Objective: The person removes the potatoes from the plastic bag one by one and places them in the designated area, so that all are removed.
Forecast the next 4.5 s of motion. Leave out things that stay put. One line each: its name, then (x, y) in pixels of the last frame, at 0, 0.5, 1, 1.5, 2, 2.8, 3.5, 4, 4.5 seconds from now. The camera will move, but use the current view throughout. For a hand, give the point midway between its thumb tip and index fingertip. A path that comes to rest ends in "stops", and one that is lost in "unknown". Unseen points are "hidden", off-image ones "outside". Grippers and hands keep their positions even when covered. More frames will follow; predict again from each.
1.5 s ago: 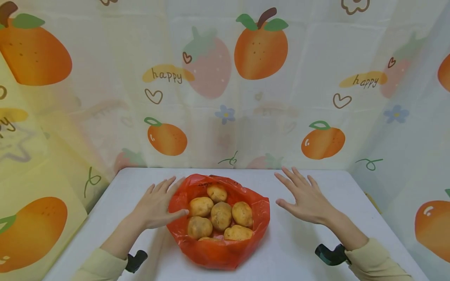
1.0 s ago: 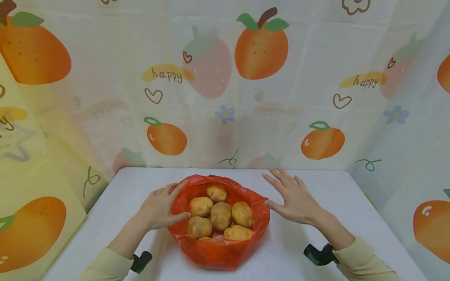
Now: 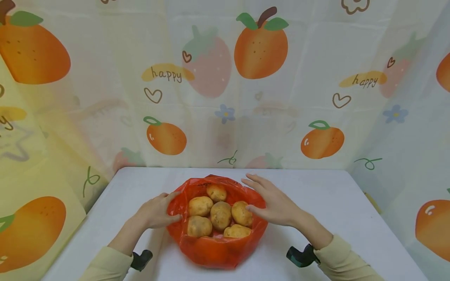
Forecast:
right hand: (240, 193) (230, 200) (229, 205) (231, 206) (233, 206) (236, 207) stops

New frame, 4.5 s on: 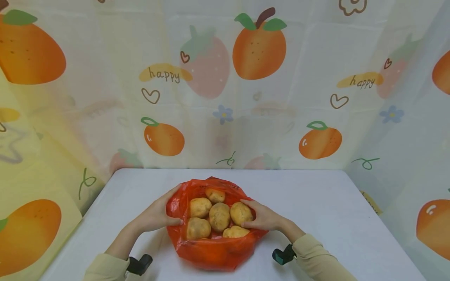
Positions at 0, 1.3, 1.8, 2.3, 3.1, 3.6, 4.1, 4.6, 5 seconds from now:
oval yellow potato: hidden (242, 208) (246, 202) (253, 192) (263, 185) (265, 186) (266, 188) stops

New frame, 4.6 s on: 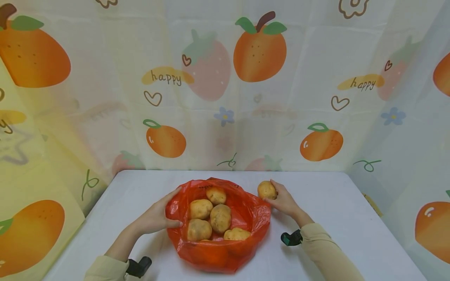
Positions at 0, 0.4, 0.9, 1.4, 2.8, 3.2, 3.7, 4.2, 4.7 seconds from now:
right hand: (263, 189) (261, 190) (260, 190) (260, 190) (262, 188) (264, 186) (264, 184) (255, 186) (244, 195)

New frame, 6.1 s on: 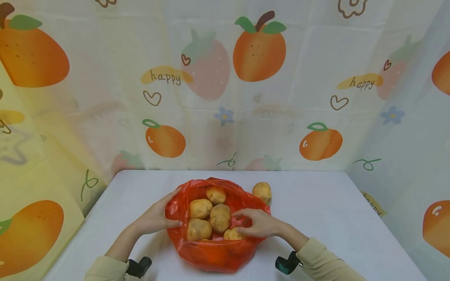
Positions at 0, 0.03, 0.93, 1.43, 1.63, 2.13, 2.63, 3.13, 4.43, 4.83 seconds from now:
large yellow potato: (236, 235) (236, 235) (236, 237) (236, 237) (236, 235) (236, 231) (237, 228) (241, 220) (272, 200) (284, 204)
right hand: (230, 223) (230, 223) (229, 234) (228, 235) (228, 233) (228, 228) (229, 221) (233, 213) (267, 192) (279, 196)

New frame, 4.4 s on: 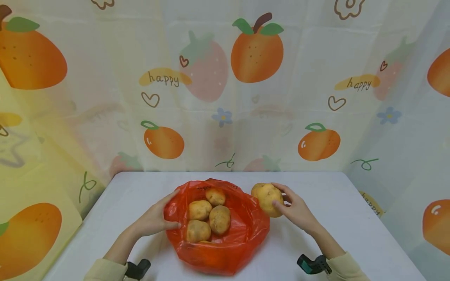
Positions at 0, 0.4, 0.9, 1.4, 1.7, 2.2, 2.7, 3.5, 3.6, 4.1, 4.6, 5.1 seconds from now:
large yellow potato: (271, 201) (283, 205) (287, 211) (287, 212) (286, 209) (284, 202) (282, 200) stops
right hand: (266, 192) (278, 197) (281, 203) (282, 203) (280, 199) (280, 192) stops

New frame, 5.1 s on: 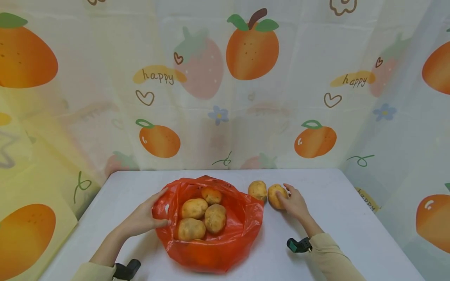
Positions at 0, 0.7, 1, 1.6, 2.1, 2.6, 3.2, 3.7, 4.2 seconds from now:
right hand: (277, 187) (259, 181) (239, 184) (212, 199) (211, 203) (211, 208) (210, 212) (205, 214) (205, 215)

